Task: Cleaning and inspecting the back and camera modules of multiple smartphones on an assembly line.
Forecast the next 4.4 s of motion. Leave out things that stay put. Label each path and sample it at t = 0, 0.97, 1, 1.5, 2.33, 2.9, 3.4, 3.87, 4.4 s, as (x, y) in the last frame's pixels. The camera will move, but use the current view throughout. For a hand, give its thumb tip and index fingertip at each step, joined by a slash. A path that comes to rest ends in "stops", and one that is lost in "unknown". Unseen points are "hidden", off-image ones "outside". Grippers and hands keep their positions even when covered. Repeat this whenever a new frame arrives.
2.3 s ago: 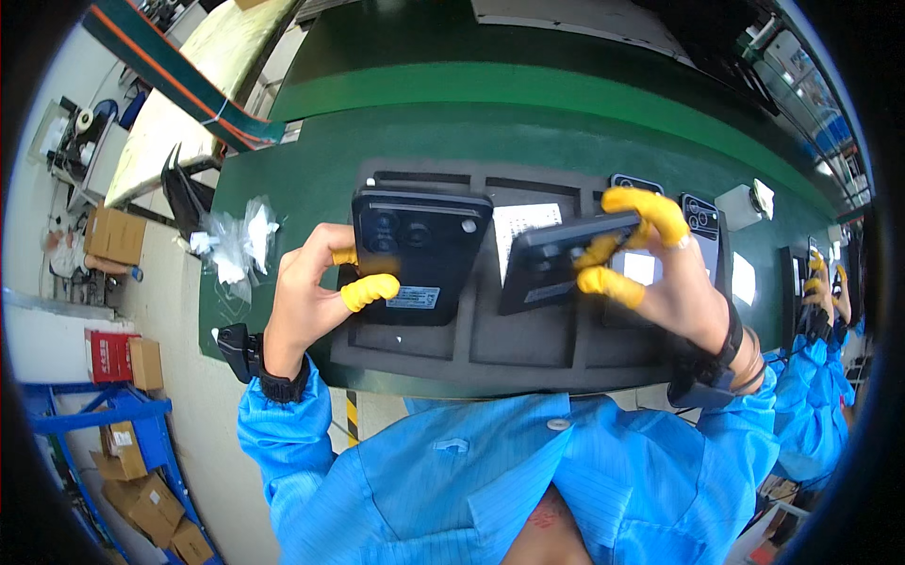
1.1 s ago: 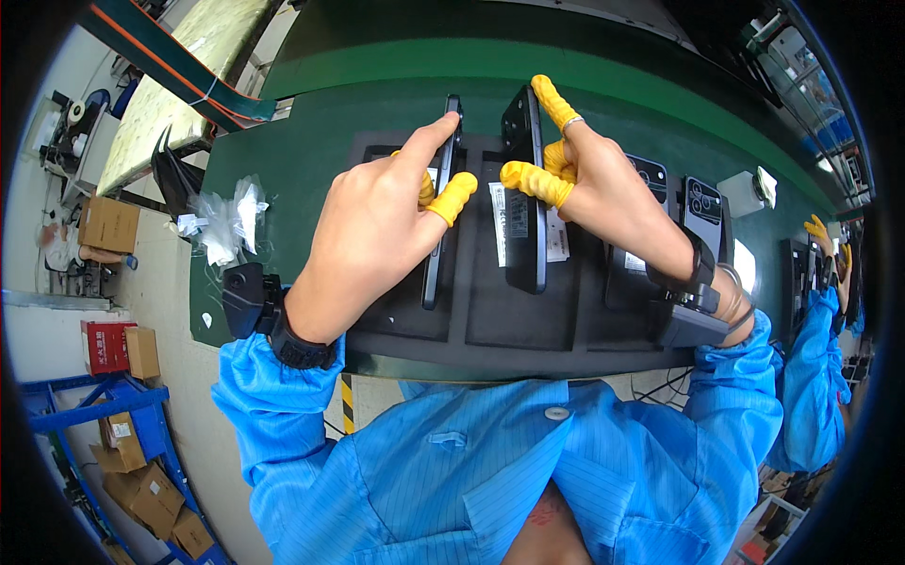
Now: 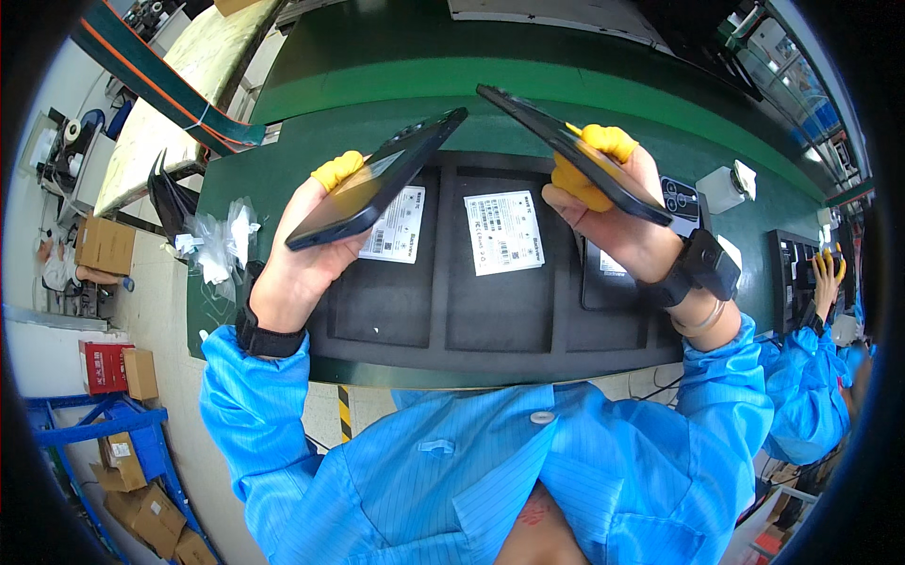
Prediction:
dark smartphone: (375, 181) (395, 89) stops
dark smartphone: (573, 153) (467, 192) (473, 190) (459, 198) (458, 99) stops
black foam tray of phones: (509, 261) (509, 261) (509, 261) (509, 261) (534, 237) (546, 193) (518, 106) (499, 105) (498, 99)
left hand: (327, 164)/(358, 156) (530, 347)/(562, 254) (536, 358)/(574, 273) (417, 383)/(404, 184) (339, 280)/(322, 260) (309, 252)/(287, 216) (328, 102)/(326, 82) (263, 8)/outside unknown
right hand: (605, 127)/(589, 141) (541, 178)/(547, 97) (544, 172)/(552, 90) (503, 198)/(524, 140) (688, 290)/(701, 274) (714, 273)/(737, 250) (672, 139)/(678, 125) (641, 128)/(650, 120) (635, 129)/(648, 118)

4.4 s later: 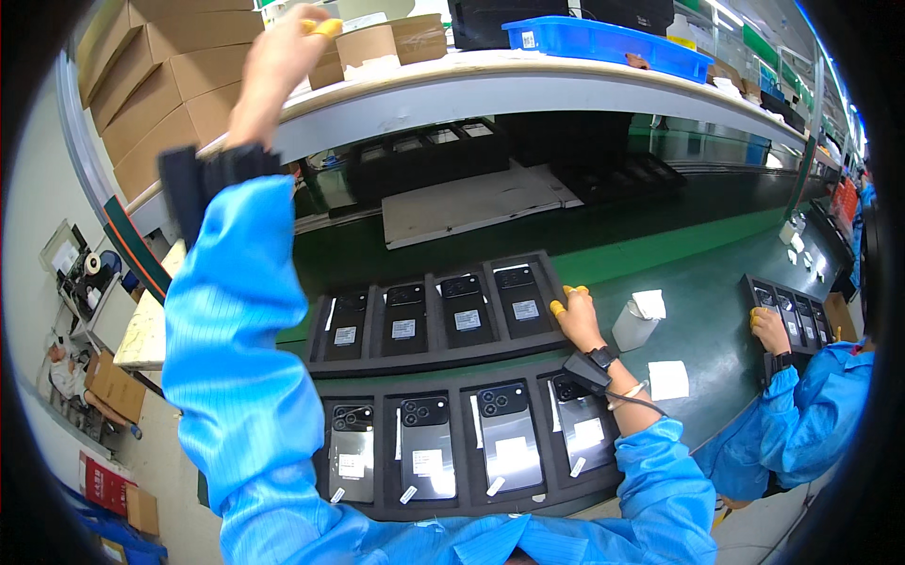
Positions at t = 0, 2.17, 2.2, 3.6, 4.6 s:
black foam tray of phones: (434, 315) (428, 336) (428, 336) (446, 305) (460, 281)
round cardboard container: (368, 49) (331, 55) (330, 58) (338, 55) hidden
left hand: (322, 31)/(321, 14) (285, 63)/(290, 39) (287, 54)/(289, 33) (417, 359)/(421, 342) (473, 405)/(470, 384)
right hand: (554, 305)/(566, 288) (557, 309)/(568, 296) (552, 318)/(564, 304) (525, 370)/(531, 357) (488, 390)/(486, 364)

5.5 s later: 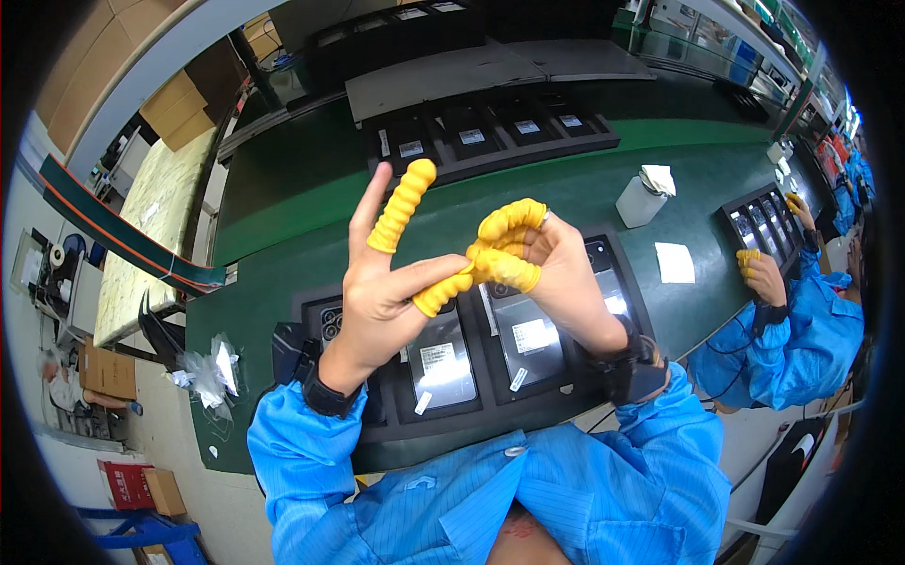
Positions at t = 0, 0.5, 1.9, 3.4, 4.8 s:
left hand: (461, 284)/(470, 259) (470, 307)/(485, 279) (476, 322)/(483, 298) (479, 364)/(493, 320) (493, 409)/(490, 232)
right hand: (482, 259)/(479, 235) (477, 294)/(464, 270) (484, 327)/(471, 289) (480, 324)/(470, 293) (487, 288)/(495, 260)

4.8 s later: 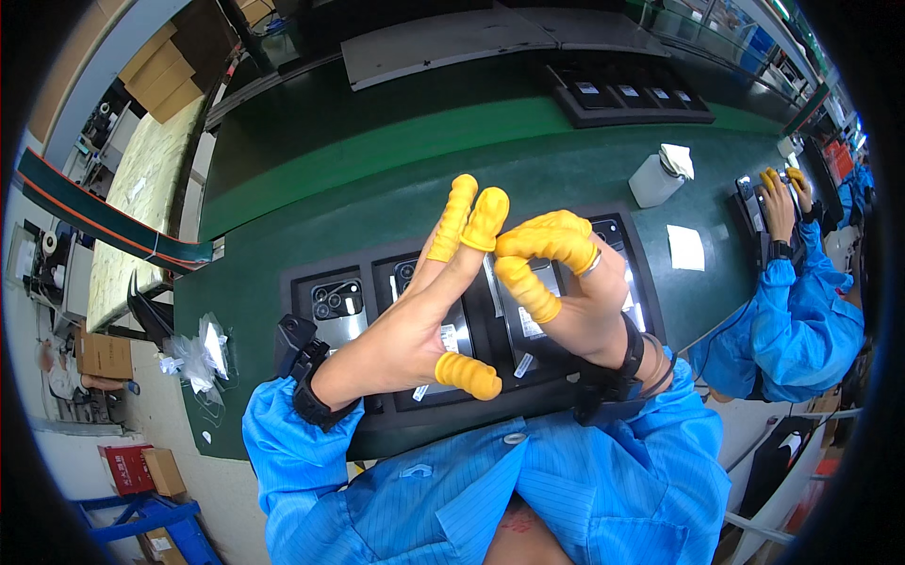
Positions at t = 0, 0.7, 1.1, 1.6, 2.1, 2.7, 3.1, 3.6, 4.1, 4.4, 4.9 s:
left hand: (500, 408)/(502, 210) (500, 408)/(508, 226) (515, 348)/(537, 245) (475, 298)/(499, 263) (486, 329)/(493, 306) (485, 326)/(510, 297) (471, 333)/(494, 307) (466, 339)/(503, 307) (466, 347)/(496, 315) (475, 347)/(511, 296) (451, 278)/(470, 230)
right hand: (497, 272)/(507, 241) (501, 268)/(517, 240) (496, 294)/(514, 278) (517, 289)/(538, 233) (497, 318)/(492, 280) (486, 357)/(478, 280) (485, 330)/(482, 288) (482, 338)/(480, 300) (480, 348)/(476, 301) (484, 330)/(480, 280) (489, 300)/(495, 205)

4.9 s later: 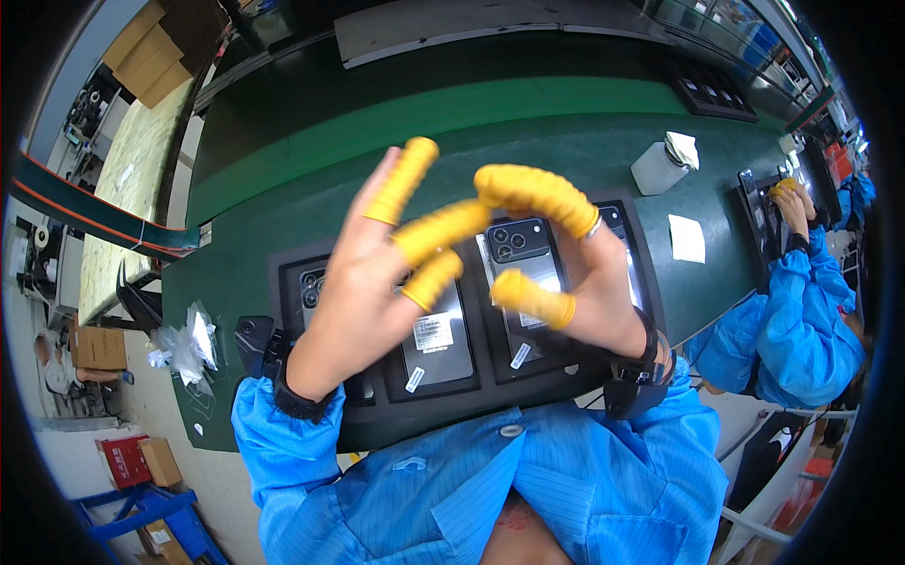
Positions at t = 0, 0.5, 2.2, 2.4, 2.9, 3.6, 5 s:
left hand: (448, 266)/(469, 214) (506, 341)/(519, 294) (496, 299)/(483, 283) (518, 322)/(509, 303) (475, 264)/(463, 245) (468, 257)/(455, 236) (485, 334)/(438, 140)
right hand: (489, 291)/(498, 187) (470, 316)/(471, 181) (488, 264)/(465, 179) (483, 259)/(492, 148) unknown

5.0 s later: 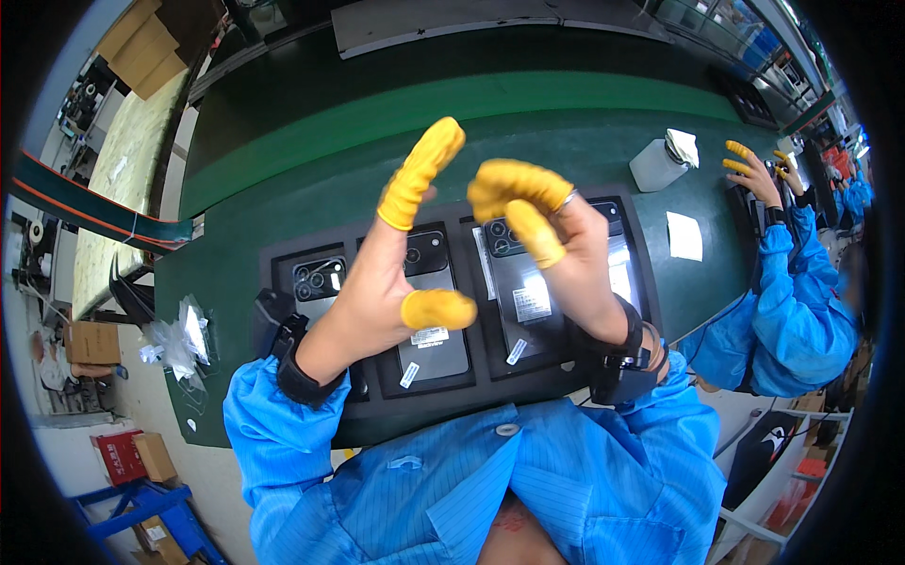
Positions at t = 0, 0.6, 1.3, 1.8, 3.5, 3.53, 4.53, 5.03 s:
smartphone with film tab: (320, 290) (320, 290) (320, 290) (320, 290) (320, 290) (320, 290) (298, 328) (312, 304)
smartphone with film tab: (430, 299) (430, 299) (430, 299) (430, 299) (430, 299) (430, 299) (389, 326) (375, 279)
left hand: (483, 330)/(437, 131) (525, 338)/(471, 171) (347, 269)/(492, 195) (464, 328)/(506, 305) (373, 187)/(379, 172) (354, 200)/(358, 187) (301, 236)/(306, 228) (314, 370)/(297, 334)
right hand: (497, 217)/(490, 172) (474, 270)/(486, 261) (468, 289)/(460, 265) (452, 322)/(442, 285) (579, 151)/(568, 132) (565, 159)/(552, 142) (416, 228)/(422, 220) (390, 200)/(378, 173)

